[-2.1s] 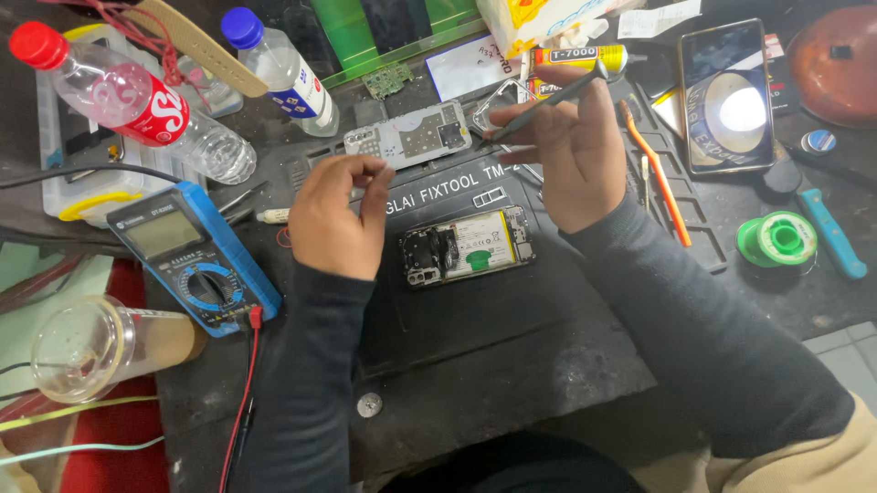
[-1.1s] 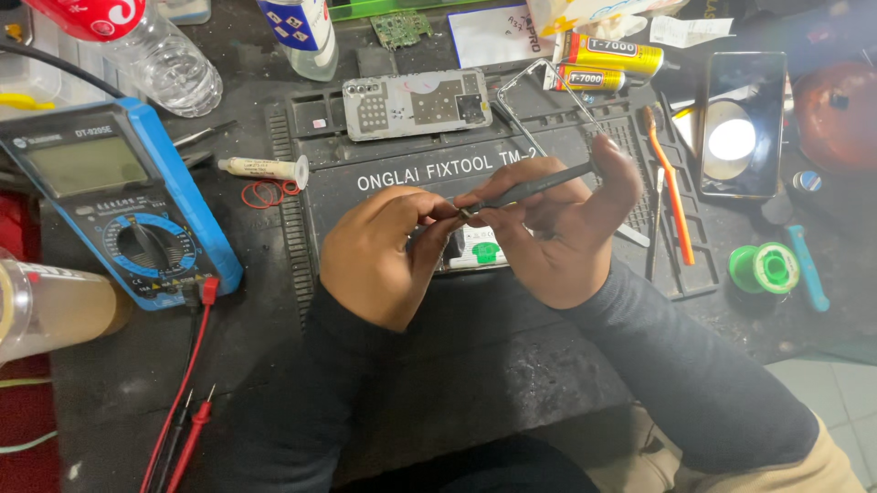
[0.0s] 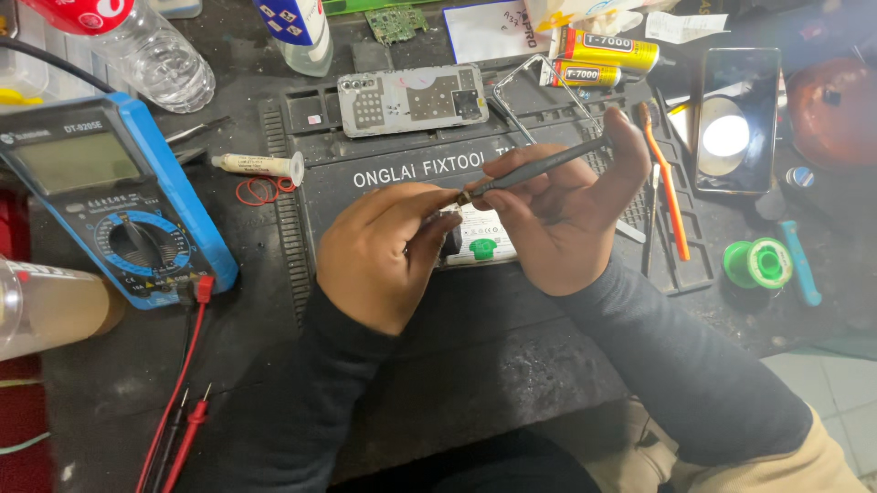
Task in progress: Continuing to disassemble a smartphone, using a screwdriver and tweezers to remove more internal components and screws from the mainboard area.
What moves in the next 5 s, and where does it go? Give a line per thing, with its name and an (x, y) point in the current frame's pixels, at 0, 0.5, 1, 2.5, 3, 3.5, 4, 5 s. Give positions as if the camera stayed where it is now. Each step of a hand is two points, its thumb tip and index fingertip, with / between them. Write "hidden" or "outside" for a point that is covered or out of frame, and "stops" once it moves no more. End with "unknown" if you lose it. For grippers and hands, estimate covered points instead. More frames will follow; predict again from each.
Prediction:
dark gray precision screwdriver: (537, 167) (528, 164) (474, 212) (472, 198) (476, 197) (460, 222) (453, 234) (454, 254)
left hand: (451, 212)/(450, 193) (415, 247)/(398, 211) (425, 261)/(394, 213) (417, 322)/(408, 265) (424, 325)/(415, 273) (429, 321)/(423, 268) (427, 320)/(421, 269) (419, 320)/(422, 274)
right hand: (492, 194)/(598, 127) (495, 187)/(604, 96) (461, 244)/(490, 160) (459, 229)/(481, 144) (462, 228)/(488, 134) (454, 246)/(471, 184) (448, 253)/(461, 205) (454, 251)/(525, 247)

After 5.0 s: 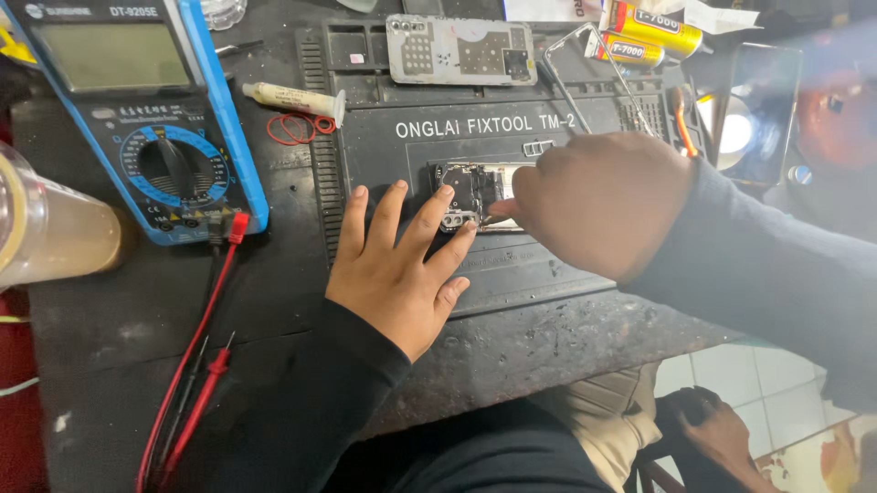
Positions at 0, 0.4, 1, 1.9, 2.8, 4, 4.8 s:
dark gray precision screwdriver: (505, 210) (499, 218) (532, 138) (675, 106) (670, 104) (631, 110) (614, 124)
left hand: (461, 274)/(470, 228) (464, 275)/(471, 228) (467, 276)/(481, 220) (449, 83)/(440, 48) (436, 35)/(427, 37) (525, 161)/(506, 162) (527, 157)/(499, 160)
right hand: (501, 208)/(572, 209) (510, 219)/(543, 210) (592, 115)/(552, 131) (674, 74)/(676, 77) (663, 77)/(666, 76) (566, 146)/(724, 55) (560, 154)/(689, 86)

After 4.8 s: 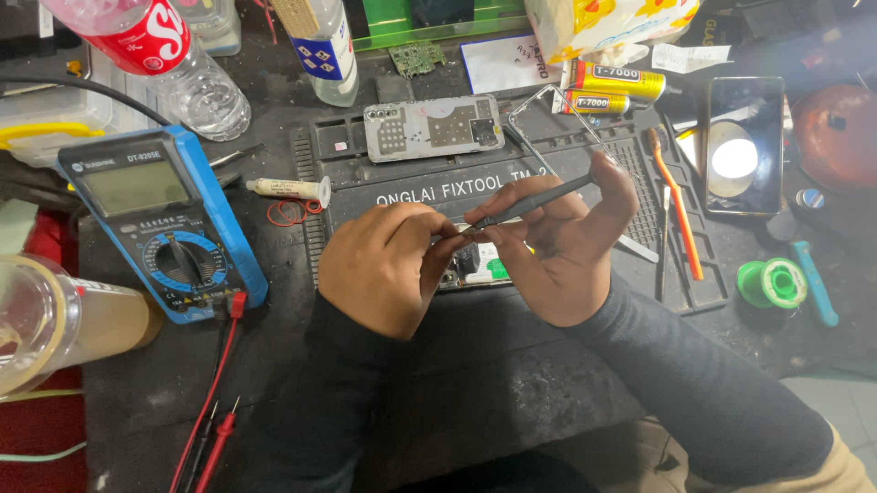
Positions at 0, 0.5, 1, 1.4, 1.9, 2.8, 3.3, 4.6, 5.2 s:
dark gray precision screwdriver: (532, 201) (537, 195) (541, 197) (543, 202) (537, 210) (476, 226) (447, 241) hidden hidden
left hand: (466, 233)/(444, 236) (459, 233)/(452, 232) (458, 231)/(453, 229) (458, 230)/(452, 230) (454, 234)/(448, 232) (425, 300)/(406, 219) (420, 294)/(410, 238) stops
right hand: (496, 227)/(581, 168) (502, 223)/(600, 156) (502, 223)/(604, 157) (502, 227)/(611, 164) (495, 229)/(597, 178) (459, 252)/(498, 191) (446, 255)/(457, 209) (415, 272)/(466, 241) (423, 256)/(472, 248)

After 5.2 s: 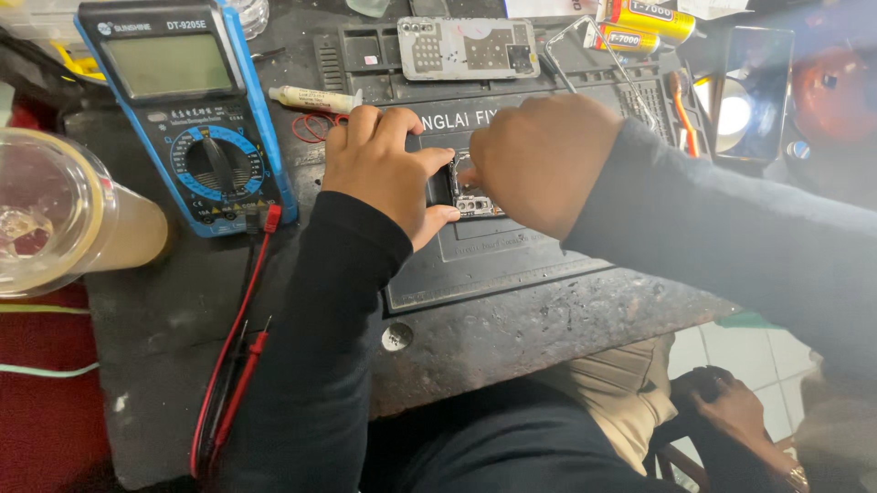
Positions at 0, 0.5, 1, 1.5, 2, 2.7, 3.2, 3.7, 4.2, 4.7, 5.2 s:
dark gray precision screwdriver: hidden hidden (614, 45) (643, 49) (673, 54) (634, 89) (634, 97) (640, 100) (623, 102) (541, 144) (498, 174)
left hand: (458, 214)/(445, 157) (457, 219)/(446, 152) (439, 93)/(441, 55) (450, 90)/(454, 53) (514, 103)/(497, 114) (536, 128)/(515, 137) (538, 128)/(524, 133) (534, 131)/(522, 132) (527, 130)/(522, 134) (439, 203)/(454, 135) (466, 202)/(451, 152)
right hand: (466, 176)/(513, 172) (477, 184)/(494, 164) (611, 49)/(615, 34) (667, 40)/(647, 32) (619, 86)/(757, 2) (580, 119)/(710, 55) (581, 121)/(719, 65) (583, 123)/(722, 71) (575, 120)/(704, 74) (514, 177)/(582, 105) (485, 200)/(524, 142)

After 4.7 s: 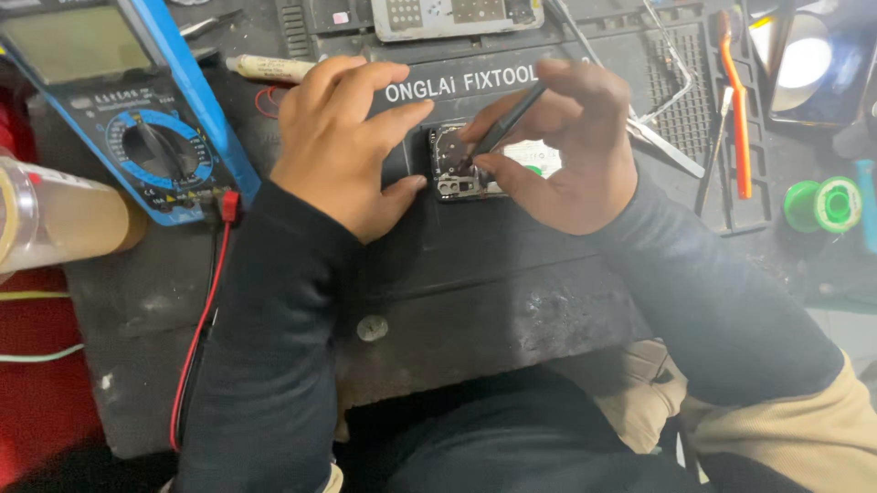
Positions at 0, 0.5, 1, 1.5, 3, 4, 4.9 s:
dark gray precision screwdriver: (506, 122) (463, 156) (454, 168) (450, 174) hidden hidden outside
left hand: (415, 183)/(425, 106) (443, 183)/(427, 125) (439, 183)/(427, 127) (436, 184)/(427, 127) (432, 178)/(427, 131) (435, 172)/(428, 128) (452, 187)/(426, 105)
right hand: (485, 159)/(542, 74) (455, 184)/(482, 119) (457, 185)/(463, 133) (453, 186)/(452, 134) (462, 177)/(478, 179) (483, 159)/(479, 158) (622, 5)/outside

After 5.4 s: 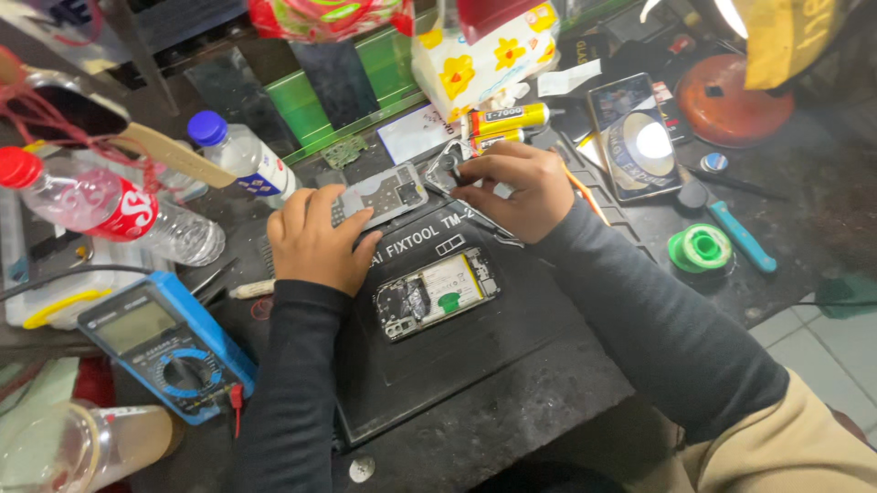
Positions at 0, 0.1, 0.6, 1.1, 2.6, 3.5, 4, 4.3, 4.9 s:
dark gray precision screwdriver: (456, 167) (459, 171) (478, 178) (458, 213) (420, 261) (399, 262) (368, 261) (369, 265) (354, 281)
left hand: (379, 227)/(364, 213) (379, 224)/(363, 217) (355, 210)/(350, 210) (389, 277)/(380, 279) (391, 287)/(380, 284) (404, 348)/(365, 293) (409, 386)/(378, 306) (415, 384)/(378, 310) (417, 386)/(379, 306)
right hand: (454, 188)/(458, 174) (456, 190)/(458, 175) (456, 189)/(463, 176) (436, 250)/(512, 159) (412, 279)/(437, 239) (406, 283)/(403, 230) (381, 276)/(362, 238) (383, 279)/(362, 241) (371, 277)/(354, 260)

